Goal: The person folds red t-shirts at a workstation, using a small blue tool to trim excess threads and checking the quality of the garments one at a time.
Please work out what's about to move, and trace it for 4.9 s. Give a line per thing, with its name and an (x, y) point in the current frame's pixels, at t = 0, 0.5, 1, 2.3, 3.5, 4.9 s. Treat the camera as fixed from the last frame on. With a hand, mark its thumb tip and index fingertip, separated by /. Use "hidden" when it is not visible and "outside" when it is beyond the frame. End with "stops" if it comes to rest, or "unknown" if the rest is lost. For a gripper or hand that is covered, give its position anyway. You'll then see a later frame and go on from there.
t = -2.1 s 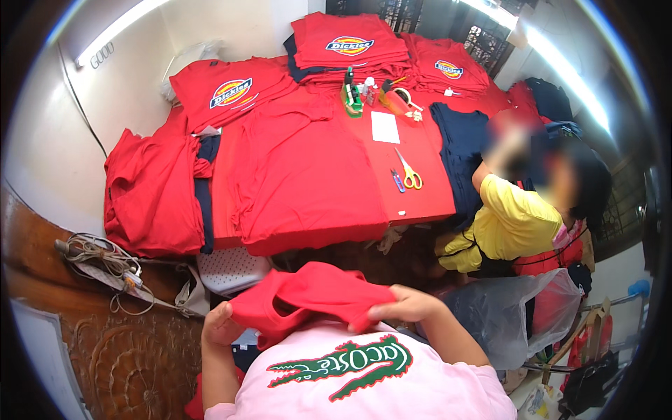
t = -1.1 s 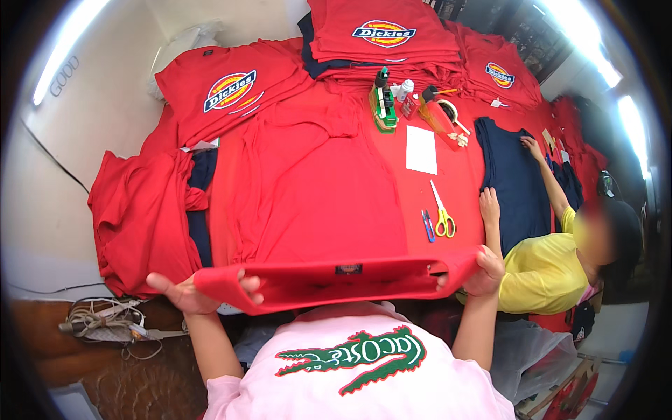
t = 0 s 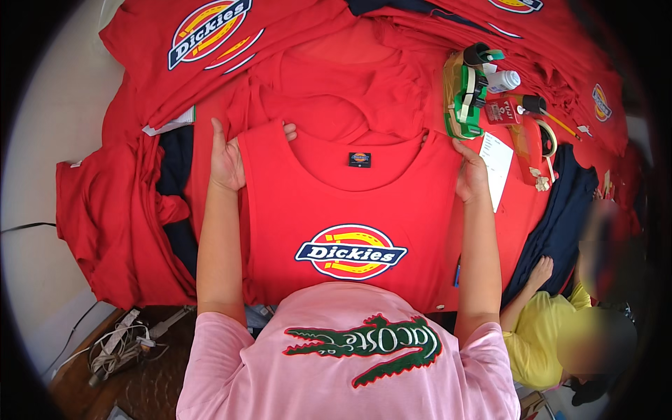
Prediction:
red Dickies sleeveless shirt: (349, 231) (350, 231) (391, 290) (349, 228) (343, 249) (352, 254)
left hand: (212, 118)/(281, 122) (220, 111)/(285, 124) (396, 342)/(380, 302) (193, 121)/(267, 113) (243, 285)/(243, 275) (264, 174)/(254, 164)
right hand: (456, 139)/(446, 133) (460, 140)/(448, 133) (435, 377)/(414, 260) (457, 127)/(443, 125) (442, 273)/(454, 274) (555, 166)/(554, 163)

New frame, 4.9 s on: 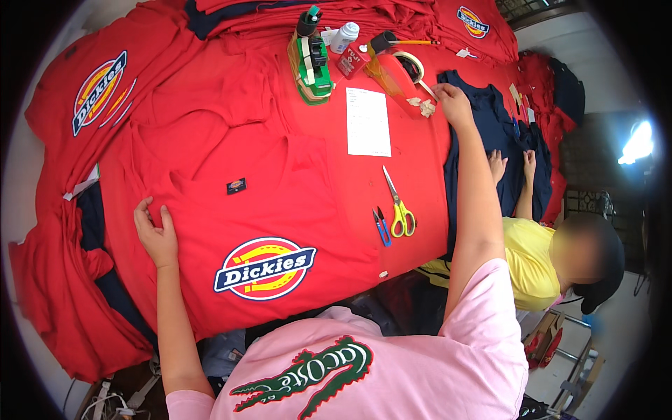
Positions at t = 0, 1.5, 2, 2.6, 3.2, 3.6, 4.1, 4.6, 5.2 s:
red Dickies sleeveless shirt: (257, 247) (257, 247) (257, 247) (257, 247) (259, 247) (260, 255) outside outside outside
small piece of masking tape: (433, 93) (300, 199) (268, 206) (260, 213) (257, 205) (257, 205) hidden hidden hidden
left hand: (161, 207)/(150, 200) (166, 208)/(156, 202) (168, 206)/(157, 201) (168, 204)/(157, 198) (203, 323)/(192, 321) (212, 334)/(205, 332) outside outside outside
right hand: (437, 89)/(436, 88) (311, 189)/(320, 174) (272, 201)/(278, 188) (273, 194)/(270, 181) (368, 253)/(375, 244) (390, 250)/(395, 251) (350, 408)/(338, 377) outside outside

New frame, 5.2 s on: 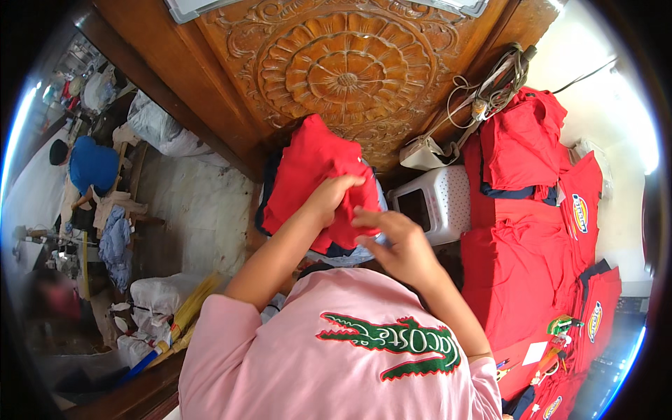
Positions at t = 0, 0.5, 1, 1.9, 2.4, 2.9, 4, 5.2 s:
red Dickies sleeveless shirt: (323, 184) (331, 122) (326, 168) (326, 168) (326, 168) (326, 168) hidden hidden
red Dickies sleeveless shirt: (509, 283) (509, 283) (509, 283) (509, 283) (509, 283) (506, 276) (538, 274) (500, 281)
left hand: (360, 176)/(367, 182) (308, 163)/(311, 151) (309, 241)/(312, 243) (602, 351)/(578, 392) unknown
right hand: (361, 246)/(360, 225) outside/(423, 377) (512, 394)/(480, 337) (479, 345)/(470, 342) (528, 327)/(535, 327) (523, 331)/(521, 334) (569, 316)/(564, 316) (503, 346)/(504, 341)

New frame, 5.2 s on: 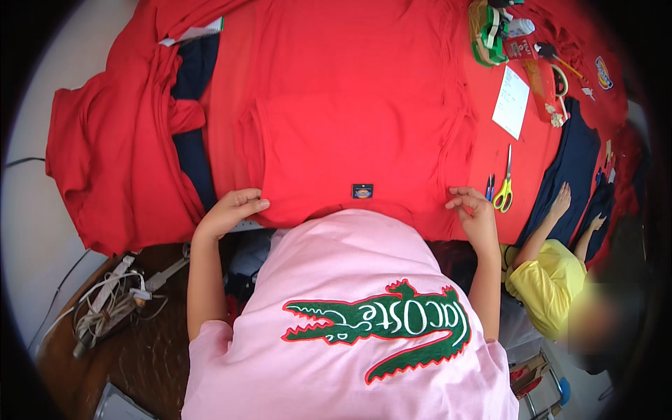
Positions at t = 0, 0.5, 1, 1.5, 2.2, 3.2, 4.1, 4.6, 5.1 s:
red Dickies sleeveless shirt: (357, 152) (357, 149) (366, 148) (374, 129) (369, 134) (421, 140) (383, 148) (416, 163) (432, 165)
left hand: (266, 204)/(267, 208) (273, 201)/(276, 195) (272, 179)/(280, 175) (212, 124)/(221, 109) (225, 113)/(243, 96) (316, 160)/(319, 174) (297, 169)/(286, 165) (293, 212)/(289, 218) (284, 204)/(280, 214)
right hand: (458, 208)/(453, 204) (440, 197)/(447, 188) (466, 192)/(471, 187) (541, 169)/(540, 158) (540, 159)/(535, 143) (549, 107)/(505, 64) (517, 131)/(494, 141) (564, 163)/(536, 132) (574, 172)/(548, 140)

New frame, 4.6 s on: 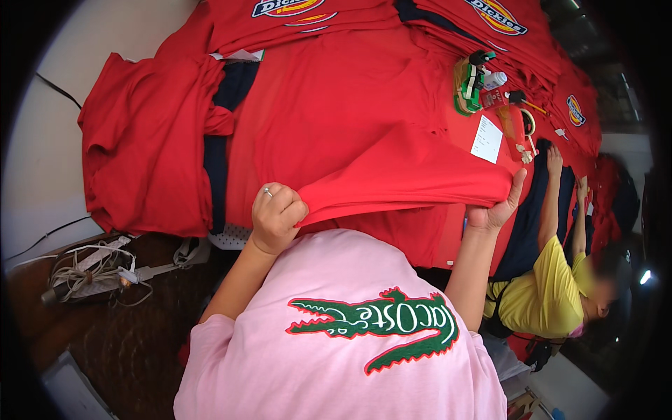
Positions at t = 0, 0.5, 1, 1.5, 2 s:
red Dickies sleeveless shirt: (404, 176) (416, 176) (410, 150) (358, 151) (393, 135)
left hand: (302, 209)/(299, 212) (295, 202)/(292, 207) (273, 179)/(266, 178) (365, 164)/(365, 171) (330, 60)/(353, 69)
right hand: (525, 175)/(499, 155) (532, 177)/(508, 155) (515, 165)/(491, 146) (436, 174)/(446, 167) (455, 188)/(458, 188)

